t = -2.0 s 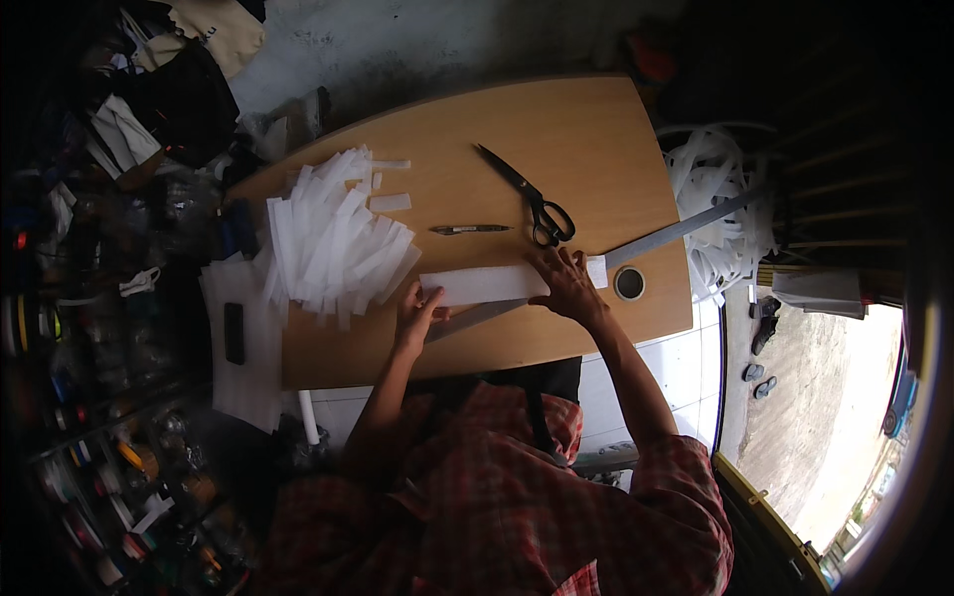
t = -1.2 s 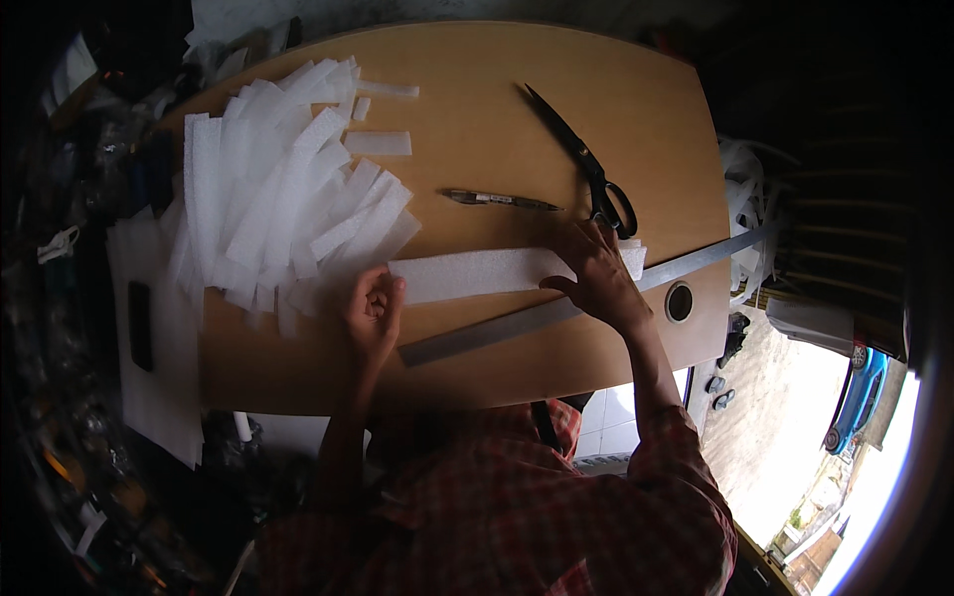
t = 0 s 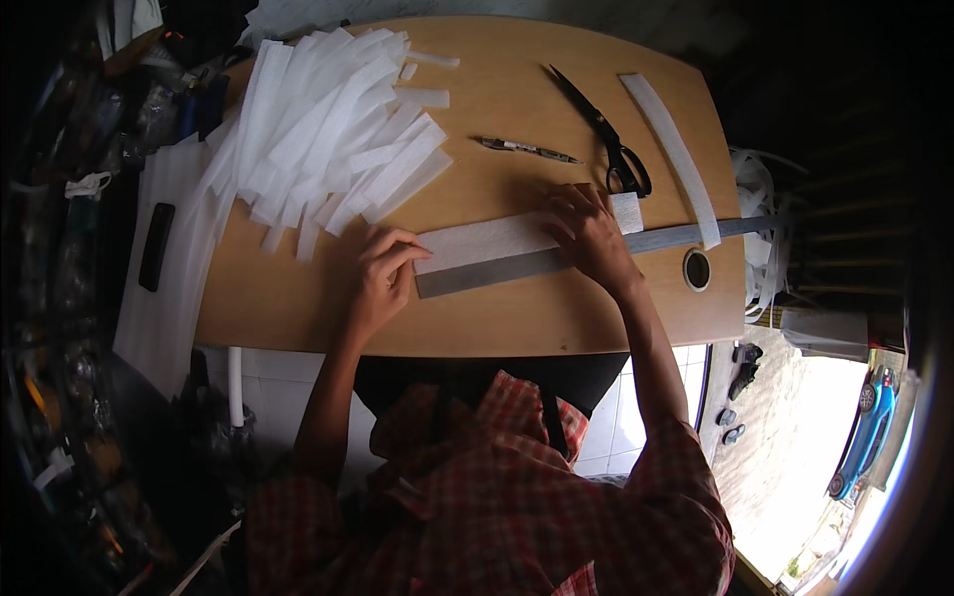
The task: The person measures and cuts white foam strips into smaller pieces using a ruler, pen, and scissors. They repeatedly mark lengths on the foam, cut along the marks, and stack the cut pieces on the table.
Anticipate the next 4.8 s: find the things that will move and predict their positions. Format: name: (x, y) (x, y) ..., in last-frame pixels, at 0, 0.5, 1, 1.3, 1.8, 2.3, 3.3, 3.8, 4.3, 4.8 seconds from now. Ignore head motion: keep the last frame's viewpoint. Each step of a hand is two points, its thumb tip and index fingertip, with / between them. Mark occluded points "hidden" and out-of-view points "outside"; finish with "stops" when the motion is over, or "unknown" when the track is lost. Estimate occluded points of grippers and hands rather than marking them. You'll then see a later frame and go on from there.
pen: (526, 149) (526, 149) (547, 126) (671, 204) (694, 158) (641, 249) (647, 249) (637, 254) (622, 197) (553, 161)
left hand: (408, 257)/(426, 255) (446, 263)/(446, 249) (531, 247)/(551, 236) (532, 250)/(544, 240) (543, 252)/(545, 241) (543, 253)/(547, 242) (543, 246)/(549, 238) (544, 242)/(550, 237) (543, 244)/(552, 234) (543, 238)/(551, 225)
right hand: (550, 228)/(546, 208) (621, 178)/(625, 165) (576, 154)/(578, 143) (615, 201)/(618, 197) (671, 146)/(643, 148) (608, 218)/(608, 241) (621, 209)/(604, 226) (604, 218)/(601, 242) (590, 174)/(604, 174) (625, 151)/(619, 131)

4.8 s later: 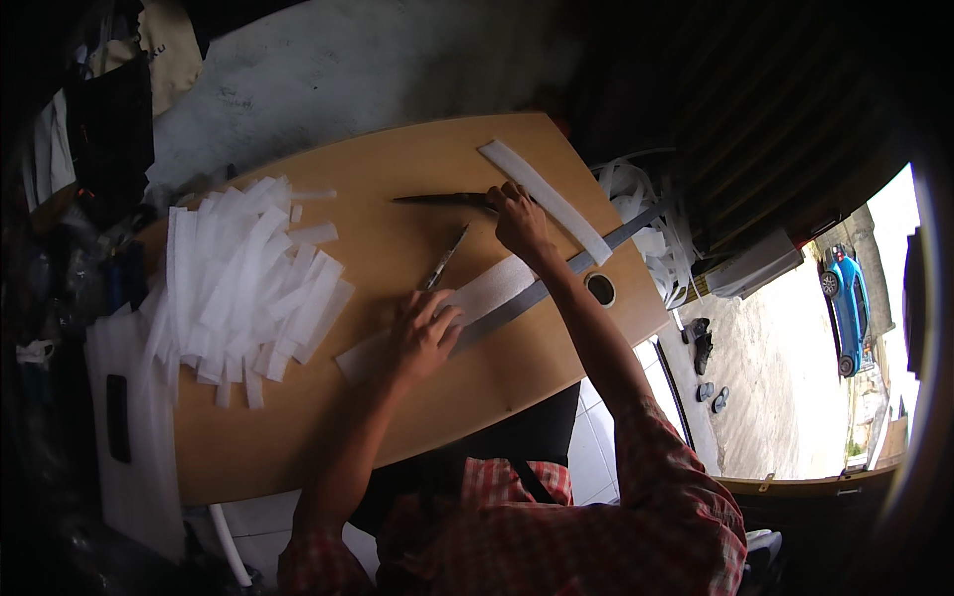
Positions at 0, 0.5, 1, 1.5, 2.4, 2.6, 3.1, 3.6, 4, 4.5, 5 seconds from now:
black scissors: (474, 200) (490, 204) (533, 323) (470, 367) (470, 372) (473, 365) (473, 336) (487, 285) (446, 377) stops
wide white foam strip: (441, 317) (404, 306) (368, 251) (386, 277) (389, 314) (385, 319) (399, 331) (420, 291) (327, 264) (349, 270) (354, 272)
short white foam rectangle: hidden hidden hidden hidden hidden (443, 268) (362, 221) stops
left hand: (453, 326)/(456, 312) (415, 293)/(408, 278) (368, 241)/(366, 242) (382, 265)/(378, 265) (406, 288)/(402, 292) (411, 288)/(407, 297) (362, 266)/(362, 274) (415, 286)/(413, 300) (315, 260)/(325, 271) (340, 265)/(346, 283) (345, 265)/(349, 284)
right hand: (501, 219)/(490, 204) (520, 218)/(520, 212) (566, 385)/(541, 368) (507, 454)/(511, 416) (494, 447)/(509, 417) (494, 433)/(512, 415) (470, 414)/(493, 391) (455, 342)/(479, 332) (470, 465)/(482, 423) stops

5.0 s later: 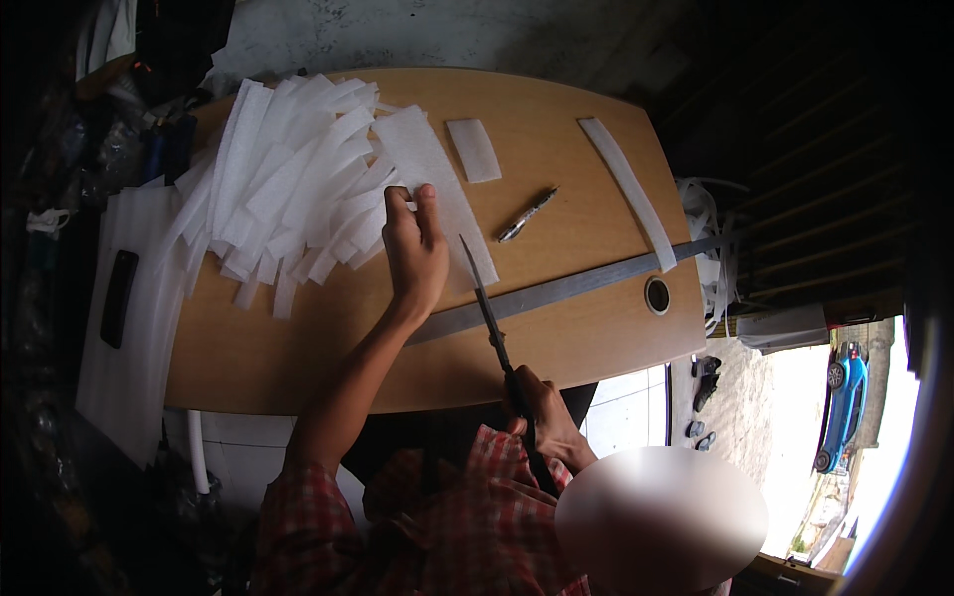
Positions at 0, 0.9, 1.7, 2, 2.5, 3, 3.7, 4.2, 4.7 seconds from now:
black scissors: (496, 338) (499, 326) (504, 322) (510, 309) (512, 310) (521, 299) (519, 295) (519, 296) (585, 285)
wide white foam strip: (440, 198) (459, 214) (472, 223) (484, 231) (489, 245) (501, 262) (500, 286) (468, 279) (498, 271)
narrow white foam strip: hidden hidden hidden hidden hidden hidden (523, 252) (512, 277) (512, 277)
left hand: (429, 188)/(424, 210) (451, 201)/(444, 225) (464, 210)/(461, 227) (483, 221)/(479, 241) (480, 217)/(481, 230) (489, 220)/(483, 247) (489, 225)/(486, 241) (459, 200)/(455, 229) (476, 221)/(443, 215)
right hand: (497, 431)/(517, 394) (494, 415)/(517, 391) (506, 403)/(519, 387) (519, 395)/(527, 382) (514, 398)/(526, 379) (531, 384)/(532, 371) (526, 376)/(531, 366) (528, 370)/(534, 363) (596, 331)/(579, 337)

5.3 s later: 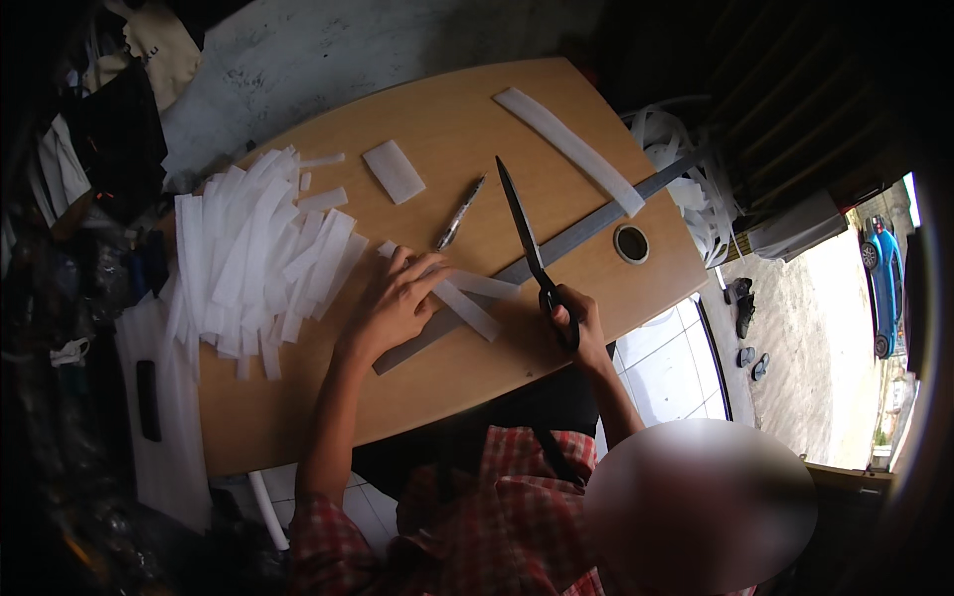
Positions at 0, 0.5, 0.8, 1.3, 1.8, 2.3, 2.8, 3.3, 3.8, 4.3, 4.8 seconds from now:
wide white foam strip: (444, 291) (394, 265) (192, 259) hidden hidden hidden hidden hidden hidden hidden hidden
short white foam rectangle: (394, 171) (394, 171) (394, 171) (393, 171) (430, 156) (450, 153) (472, 159) (473, 161) (479, 162) (474, 165) (481, 172)
narrow white foam strip: (464, 280) (401, 256) (197, 257) hidden hidden hidden hidden hidden hidden hidden hidden
left hand: (424, 296)/(446, 272) (369, 281)/(371, 268) (220, 255)/(208, 236) (405, 175)/(368, 174) (435, 162)/(438, 179) (460, 159)/(446, 169) (480, 168)/(454, 175) (481, 170)/(460, 182) (479, 172)/(466, 189) (467, 169)/(465, 189) (476, 176)/(471, 196)
right hand: (554, 311)/(548, 316) (563, 313)/(552, 317) (561, 317)/(550, 320) (558, 327)/(549, 321) (555, 343)/(546, 322) (557, 349)/(548, 323) (570, 356)/(549, 322) (567, 353)/(548, 321) (557, 349)/(548, 323) (540, 348)/(548, 325) (552, 348)/(550, 324)

